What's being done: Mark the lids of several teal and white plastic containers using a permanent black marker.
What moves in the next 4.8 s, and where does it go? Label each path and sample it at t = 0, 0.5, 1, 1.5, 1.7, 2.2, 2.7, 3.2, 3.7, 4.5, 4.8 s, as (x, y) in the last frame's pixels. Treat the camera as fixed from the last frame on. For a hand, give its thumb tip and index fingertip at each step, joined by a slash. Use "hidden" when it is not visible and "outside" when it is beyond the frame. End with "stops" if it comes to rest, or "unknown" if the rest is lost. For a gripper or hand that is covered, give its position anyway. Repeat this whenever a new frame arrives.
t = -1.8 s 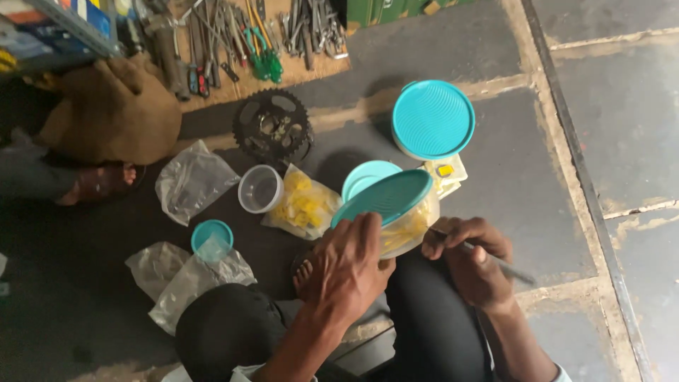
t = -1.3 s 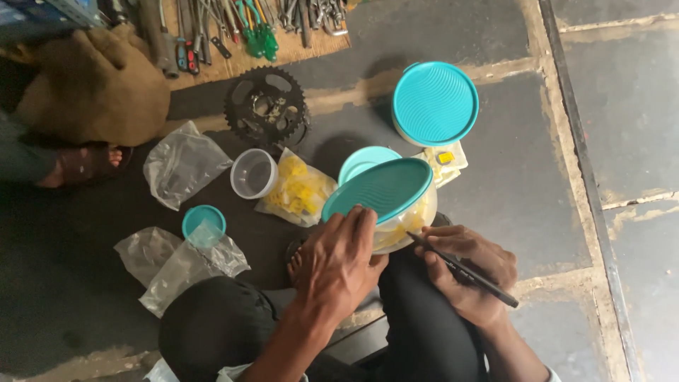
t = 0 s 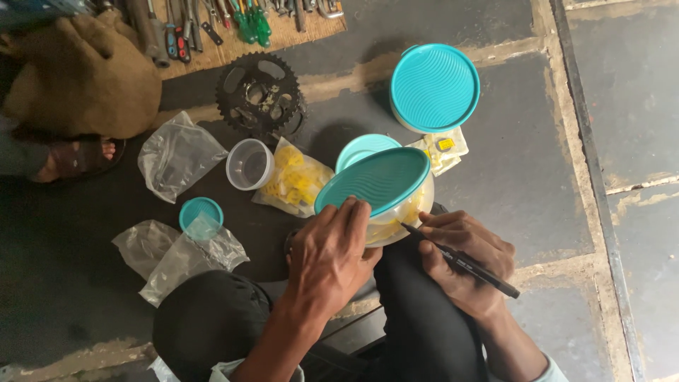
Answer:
black permanent marker: (460, 260) (458, 258) (470, 258) (469, 256) (470, 257) (474, 253) (478, 252) (479, 251) (496, 241) (478, 264) (471, 260)
left hand: (374, 251)/(363, 205) (375, 251)/(363, 205) (374, 251)/(363, 207) (375, 251)/(361, 203) (375, 251)/(361, 203) (374, 250)/(361, 204) (373, 252)/(360, 202) (373, 252)/(358, 201) (372, 254)/(358, 205) (366, 249)/(351, 203) (363, 247)/(349, 200)
right hand: (418, 238)/(430, 233) (416, 239)/(428, 234) (428, 234)/(437, 233) (425, 236)/(436, 233) (428, 237)/(437, 234) (433, 233)/(443, 231) (440, 230)/(447, 228) (442, 228)/(450, 228) (464, 224)/(466, 227) (438, 241)/(446, 239) (433, 238)/(442, 237)

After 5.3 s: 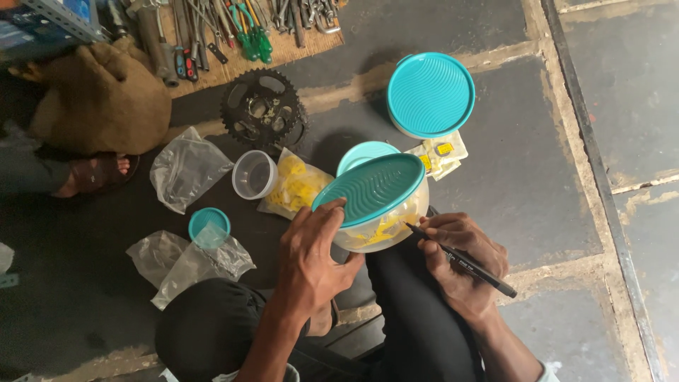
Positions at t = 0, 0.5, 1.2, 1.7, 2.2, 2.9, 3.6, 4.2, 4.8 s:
black permanent marker: (462, 260) (462, 260) (464, 256) (466, 254) (469, 244) (459, 248) (460, 244) stops
left hand: (358, 252)/(341, 208) (358, 252)/(340, 209) (357, 252)/(340, 210) (353, 251)/(338, 207) (347, 250)/(333, 216) stops
right hand: (425, 238)/(434, 240) (423, 241)/(432, 243) (429, 236)/(436, 236) (428, 238)/(436, 240) (438, 229)/(442, 229) (420, 234)/(429, 234) (426, 231)/(428, 230) stops

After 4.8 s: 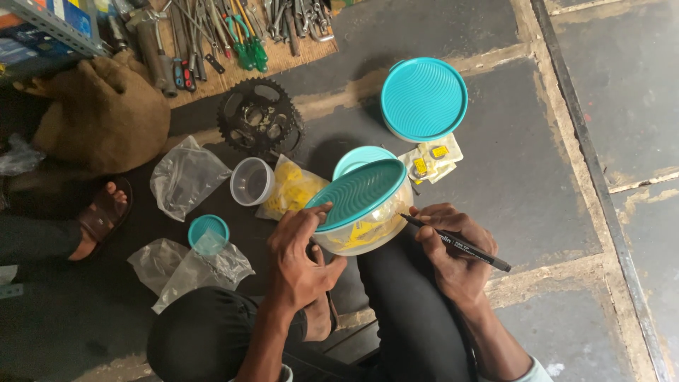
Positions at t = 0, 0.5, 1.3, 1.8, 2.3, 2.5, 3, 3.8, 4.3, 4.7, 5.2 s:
black permanent marker: (456, 242) (454, 239) (486, 224) hidden hidden hidden hidden hidden hidden hidden (392, 168)
teal-lidded container of yellow packets: (362, 206) (361, 206) (361, 205) (395, 181) (373, 148) (387, 118) (488, 120) (511, 214) (495, 216) stops
large mint-green ribbed lid: (362, 158) (362, 158) (362, 158) (362, 158) (362, 158) (362, 158) (362, 158) (362, 158) (362, 158) (399, 124) (400, 101)
small mint-green lid: (360, 164) (360, 164) (360, 164) (360, 164) (360, 164) (360, 164) (360, 164) (360, 164) (360, 164) (360, 164) (384, 135)
left hand: (342, 252)/(327, 220) (341, 251)/(327, 219) (341, 249)/(327, 218) (354, 243)/(344, 202) (315, 208)/(313, 163) (277, 197)/(272, 148) (326, 237)/(323, 213) (352, 222)/(351, 225) (359, 238)/(346, 237) (344, 206)/(336, 208) (347, 215)/(338, 214)
right hand: (421, 229)/(426, 230) (422, 225)/(425, 228) (458, 204)/(455, 199) (467, 96)/(422, 122) (389, 105)/(373, 123) (415, 85)/(404, 104) (521, 93)/(519, 110) (515, 195)/(501, 179) (498, 155)/(501, 157) (413, 192)/(421, 189) (392, 176)/(394, 165)

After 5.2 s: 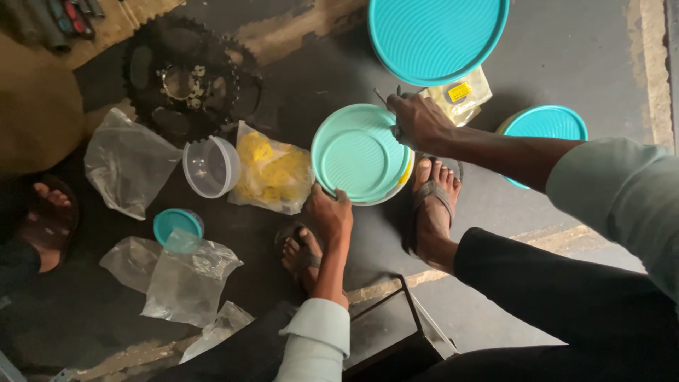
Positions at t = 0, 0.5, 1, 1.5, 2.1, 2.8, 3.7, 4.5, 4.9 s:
black permanent marker: (396, 117) (403, 123) (409, 130) (401, 131) (406, 132) (398, 139) (404, 134) (442, 166) outside
large mint-green ribbed lid: (362, 153) (372, 156) (374, 164) (373, 169) (370, 169) (361, 167) (366, 158) (218, 207) outside
large translucent white container: (365, 160) (365, 160) (365, 160) (365, 160) (365, 160) (364, 168) (368, 159) (238, 185) outside
small mint-green lid: (353, 162) (356, 171) (350, 184) (322, 174) (189, 179) (150, 193) stops
left hand: (338, 188)/(327, 187) (340, 190)/(323, 182) (343, 193)/(322, 174) (314, 186)/(308, 177) (198, 203)/(196, 207) (329, 198)/(331, 202) (335, 190)/(330, 188) (34, 345)/(28, 334) outside
right hand: (397, 129)/(399, 112) (408, 132)/(393, 108) (418, 147)/(400, 115) (403, 152)/(391, 123) (404, 153)/(397, 121) (402, 149)/(392, 130) (405, 141)/(403, 126) (360, 183)/(358, 148) outside

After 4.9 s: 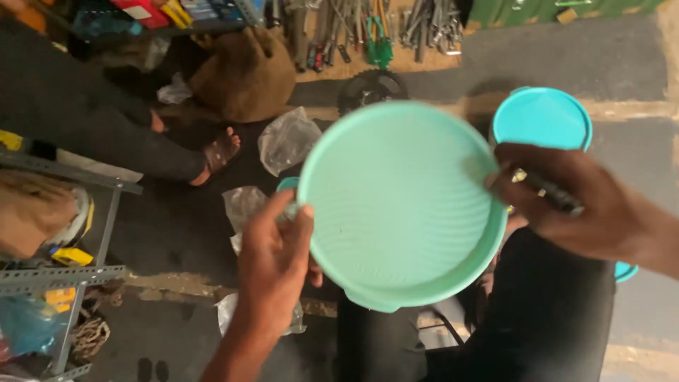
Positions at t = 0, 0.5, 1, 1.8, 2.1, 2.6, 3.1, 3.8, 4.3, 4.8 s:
black permanent marker: (546, 189) (491, 195) (494, 211) (479, 214) (468, 196) (426, 193) (416, 181) (401, 162) (416, 200) (415, 217)
large mint-green ribbed lid: (402, 205) (378, 217) (387, 230) (375, 246) (378, 235) (342, 230) (337, 225) (332, 223) (331, 225) (329, 228)
large translucent white container: (402, 208) (377, 221) (384, 233) (371, 247) (376, 237) (344, 231) (342, 226) (339, 224) (339, 225) (334, 228)
left hand: (314, 206)/(324, 199) (307, 234)/(303, 210) (292, 226)/(302, 206) (315, 171)/(320, 174) (326, 171)/(322, 169) (332, 153)/(315, 156) (323, 142)/(309, 152) (330, 150)/(320, 145) (332, 153)/(323, 153) (331, 154)/(320, 152)
right hand: (498, 184)/(495, 177) (452, 205)/(454, 192) (460, 216)/(465, 189) (448, 232)/(447, 195) (429, 190)/(435, 184) (387, 188)/(397, 169) (362, 163)/(362, 145) (363, 164)/(365, 143) (409, 233)/(382, 217) (402, 242)/(384, 225)

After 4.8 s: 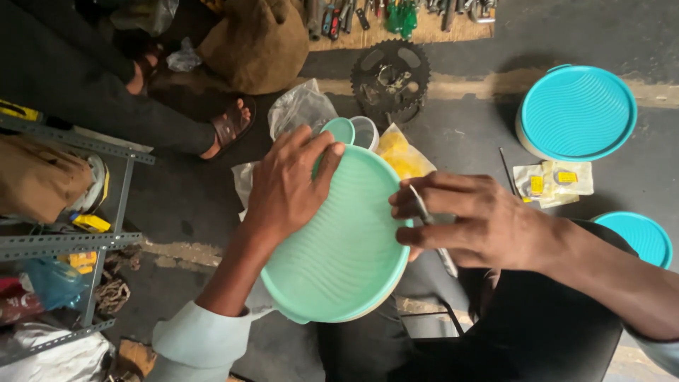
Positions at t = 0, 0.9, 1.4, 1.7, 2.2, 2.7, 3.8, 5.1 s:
black permanent marker: (433, 229) (424, 304) (454, 304) (459, 322) (471, 336) (482, 322) (485, 181) (496, 157)
large mint-green ribbed lid: (335, 233) (360, 232) (396, 217) (435, 231) (442, 230) (439, 225) (422, 235) (432, 214)
large translucent white container: (339, 238) (360, 236) (397, 221) (433, 236) (440, 234) (436, 231) (421, 238) (431, 219)
left hand: (342, 150)/(331, 145) (362, 151)/(354, 137) (387, 140)/(377, 133) (405, 147)/(398, 145) (390, 160)/(396, 147) (380, 159)/(382, 157) (360, 236)/(354, 212) (437, 304)/(415, 291)
right hand: (416, 255)/(397, 237) (387, 313)/(378, 298) (426, 297)/(418, 283) (418, 326)/(421, 296) (432, 319)/(437, 305) (441, 312)/(442, 291) (444, 170)/(451, 145) (484, 173)/(466, 124)

